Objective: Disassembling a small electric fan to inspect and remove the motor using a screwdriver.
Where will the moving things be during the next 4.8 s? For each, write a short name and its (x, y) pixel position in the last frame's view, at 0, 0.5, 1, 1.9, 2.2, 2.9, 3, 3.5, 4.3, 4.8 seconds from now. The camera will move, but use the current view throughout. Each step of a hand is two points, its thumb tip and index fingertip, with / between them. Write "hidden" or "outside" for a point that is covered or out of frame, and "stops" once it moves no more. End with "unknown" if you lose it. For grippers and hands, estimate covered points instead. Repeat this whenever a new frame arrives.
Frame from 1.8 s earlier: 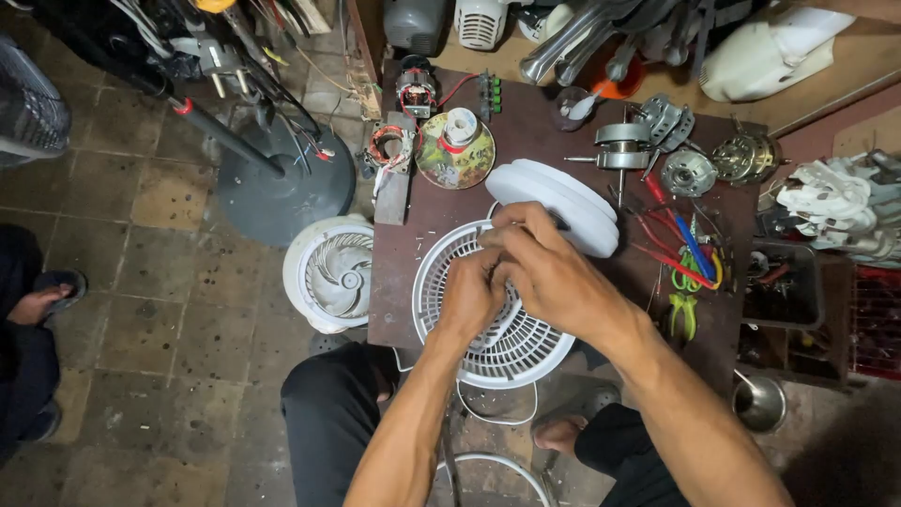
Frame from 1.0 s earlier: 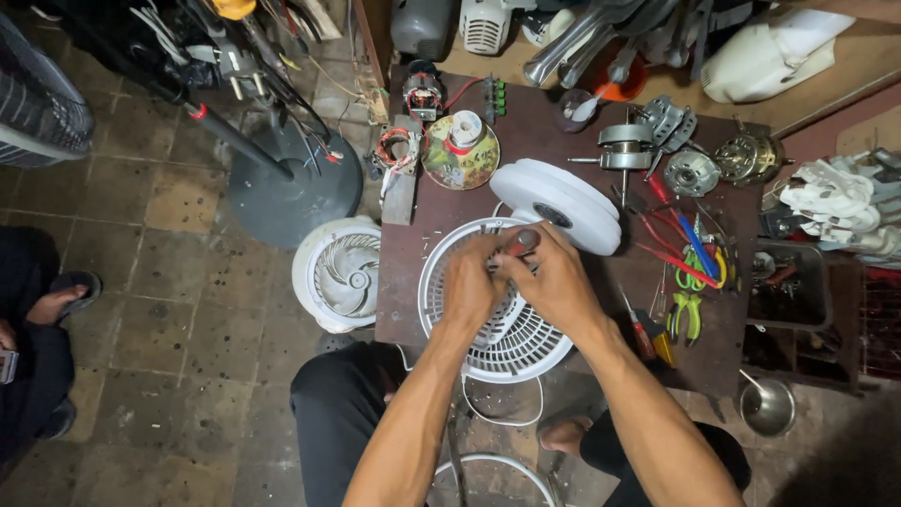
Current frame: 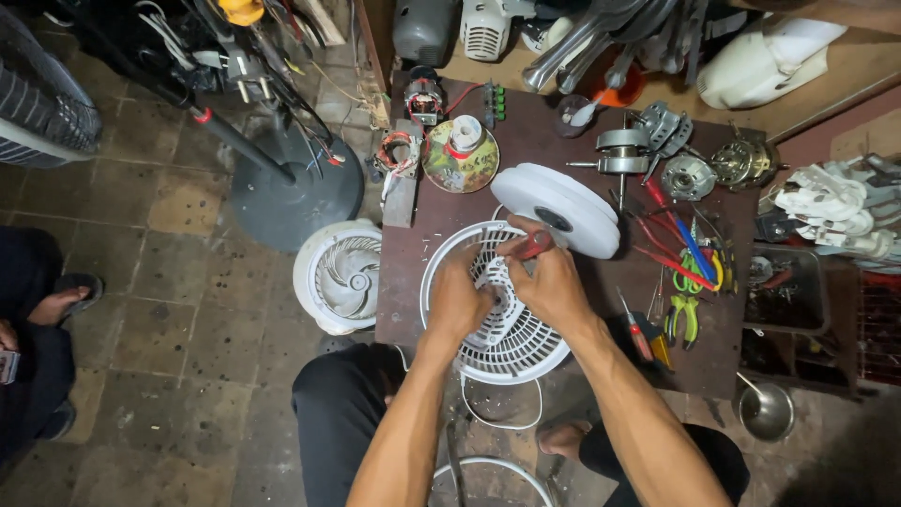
large red-handled screwdriver: (529, 246) (547, 252) (530, 257) (705, 289) (663, 315) (597, 289) (598, 283) hidden hidden hidden
white perforated motor cover: (498, 303) (509, 291) (503, 292) (457, 266) (375, 273) (403, 288) (403, 288) (401, 295) stops
small fan motor with copper coils: hidden hidden hidden (491, 303) (491, 303) (491, 303) (491, 303) (486, 305) (516, 335) (509, 339)
left hand: (491, 286)/(479, 248) (516, 347)/(475, 282) (508, 343)/(475, 286) (464, 332)/(401, 282) (392, 314)/(340, 268) (428, 318)/(373, 286) (428, 319)/(368, 285) (405, 338)/(363, 312) (537, 366)/(505, 292) (529, 355)/(511, 311)
right hand: (509, 260)/(509, 219) (523, 265)/(528, 238) (515, 281)/(517, 267) (658, 296)/(679, 276) (630, 324)/(649, 310) (588, 329)/(597, 315) (599, 330)/(604, 317) (499, 313)/(499, 308) (542, 338)/(541, 335) (534, 355)/(530, 347)

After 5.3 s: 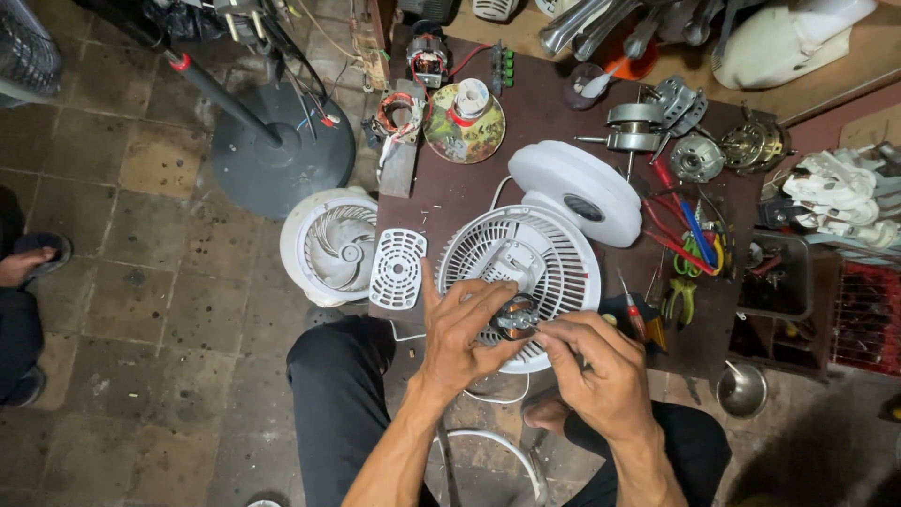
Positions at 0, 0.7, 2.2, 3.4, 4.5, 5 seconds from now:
small fan motor with copper coils: (517, 317) (518, 317) (541, 316) (553, 321) (558, 325) (525, 315)
left hand: (534, 333)/(517, 287) (529, 335)/(518, 293) (547, 338)/(538, 293) (542, 338)/(551, 283) (518, 317)/(512, 286) (544, 341)/(506, 265)
right hand: (544, 337)/(541, 329) (551, 344)/(549, 333) (598, 374)/(610, 387) (579, 346)/(583, 326) (561, 349)/(562, 310) (528, 343)/(541, 302)

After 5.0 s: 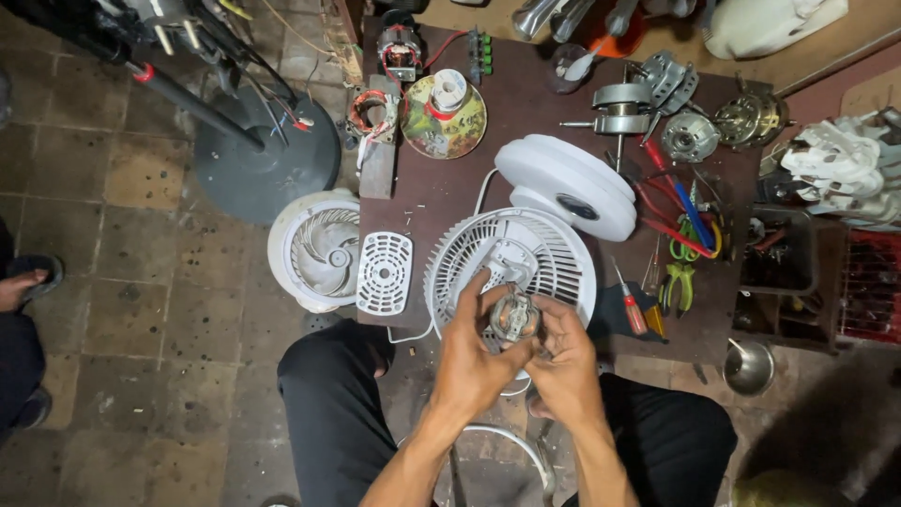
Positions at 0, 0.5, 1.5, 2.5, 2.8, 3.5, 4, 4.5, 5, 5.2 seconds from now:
small fan motor with copper coils: (512, 317) (489, 299) (500, 290) (500, 298) (501, 292) (495, 267) (499, 274) (498, 278) (498, 275) (501, 269)
red toothbrush: hidden hidden (688, 210) (555, 302) (604, 270) (566, 293) (552, 281) (563, 265) (564, 268) (563, 276)
left hand: (532, 343)/(488, 266) (484, 296)/(469, 279) (516, 319)/(499, 267) (513, 330)/(505, 275) (517, 327)/(497, 274) (491, 297)/(477, 254) (499, 303)/(486, 260) (479, 294)/(483, 258) (482, 256)/(491, 264) (488, 250)/(490, 266)
right hand: (519, 344)/(530, 301) (649, 343)/(649, 333) (702, 249)/(687, 241) (581, 308)/(577, 298) (634, 279)/(631, 270) (598, 292)/(597, 283) (576, 281)/(574, 271) (595, 266)/(593, 257) (597, 267)/(594, 260) (597, 276)/(591, 264)

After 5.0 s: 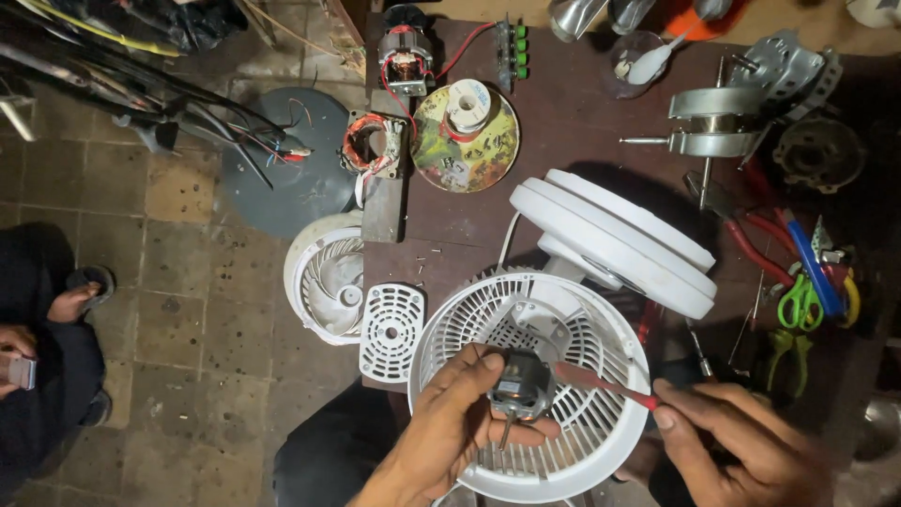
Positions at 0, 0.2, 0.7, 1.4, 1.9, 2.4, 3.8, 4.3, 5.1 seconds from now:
red toothbrush: (614, 389) (611, 399) (669, 378) (753, 349) (647, 373) (636, 381) (584, 410) (629, 408) (623, 397)
left hand: (498, 358)/(511, 362) (504, 356)/(508, 375) (507, 359)/(507, 370) (534, 407)/(503, 334) (507, 356)/(514, 367) (492, 340)/(527, 352) (534, 410)/(484, 335) (547, 408)/(478, 353) (532, 417)/(508, 372)
right hand: (664, 398)/(661, 384) (663, 409)/(656, 387) (716, 394)/(713, 392) (778, 385)/(774, 359) (687, 401)/(666, 382) (662, 399)/(646, 380) (640, 411)/(627, 414) (694, 417)/(673, 406) (683, 407)/(670, 397)

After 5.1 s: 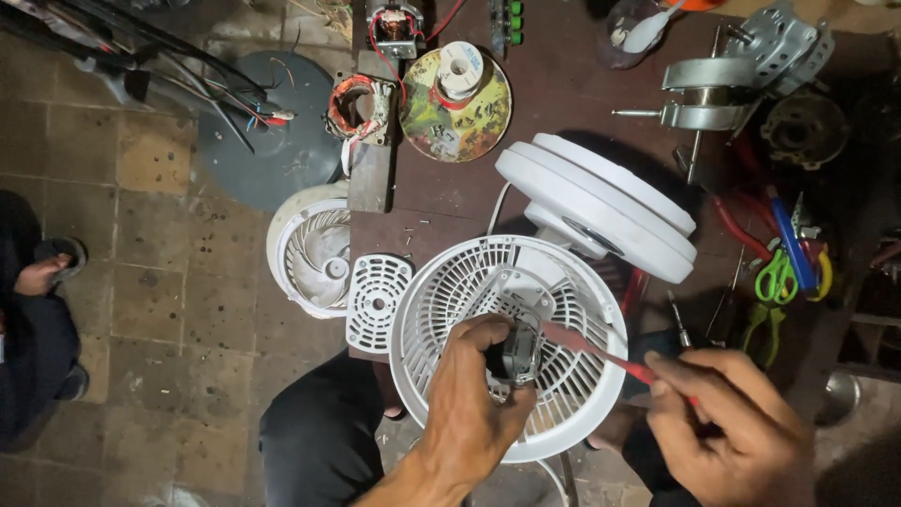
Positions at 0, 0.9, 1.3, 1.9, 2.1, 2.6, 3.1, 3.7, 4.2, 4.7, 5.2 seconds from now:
small fan motor with copper coils: (514, 351) (520, 359) (528, 359) (530, 361) (528, 358) (523, 353) (527, 355) (521, 355) (516, 354) (515, 354) (510, 348)
red toothbrush: (611, 359) (623, 361) (601, 357) (610, 364) (595, 368) (615, 372) (602, 378) (570, 380) (611, 359) (585, 361) (608, 340)
left hand: (521, 380)/(499, 335) (537, 393)/(510, 324) (540, 390)/(526, 323) (542, 402)/(518, 316) (543, 399)/(526, 328) (540, 361)/(519, 334) (538, 347)/(526, 349) (542, 377)/(500, 339) (527, 368)/(494, 345) (508, 372)/(497, 353) (523, 377)/(485, 329)
right hand: (668, 368)/(656, 358) (682, 386)/(668, 359) (650, 376)/(633, 355) (676, 381)/(652, 372) (659, 386)/(637, 365) (669, 410)/(656, 387) (651, 396)/(648, 400) (634, 402)/(617, 376) (663, 385)/(664, 401) (641, 396)/(631, 402) (664, 374)/(647, 364)

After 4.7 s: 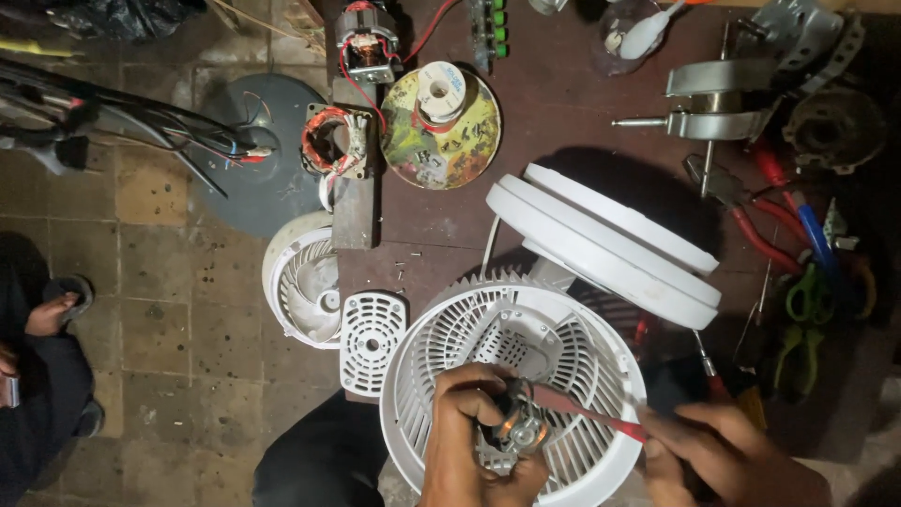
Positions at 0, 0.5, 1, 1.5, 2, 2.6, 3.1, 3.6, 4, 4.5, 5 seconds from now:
small fan motor with copper coils: (515, 424) (510, 412) (505, 411) (499, 408) (498, 406) (492, 405) (493, 408) (494, 393) (479, 384) (507, 404) (524, 424)
red toothbrush: (597, 418) (620, 398) (755, 392) (774, 287) (742, 330) (733, 309) (719, 314) (719, 314) (710, 310) (737, 335) (737, 335)
left hand: (509, 443)/(493, 427) (527, 444)/(480, 393) (519, 456)/(480, 398) (518, 451)/(473, 398) (518, 436)/(473, 399) (522, 449)/(458, 396) (514, 452)/(463, 401) (499, 433)/(465, 380) (454, 369)/(491, 360) (488, 391)/(518, 392) (518, 427)/(534, 389)
right hand: (664, 461)/(652, 469) (688, 441)/(668, 432) (776, 396)/(706, 363) (786, 357)/(782, 326) (749, 360)/(731, 326) (730, 336)/(731, 307) (732, 326)/(735, 303) (751, 315)/(754, 297) (743, 356)/(742, 343) (650, 457)/(643, 430) outside

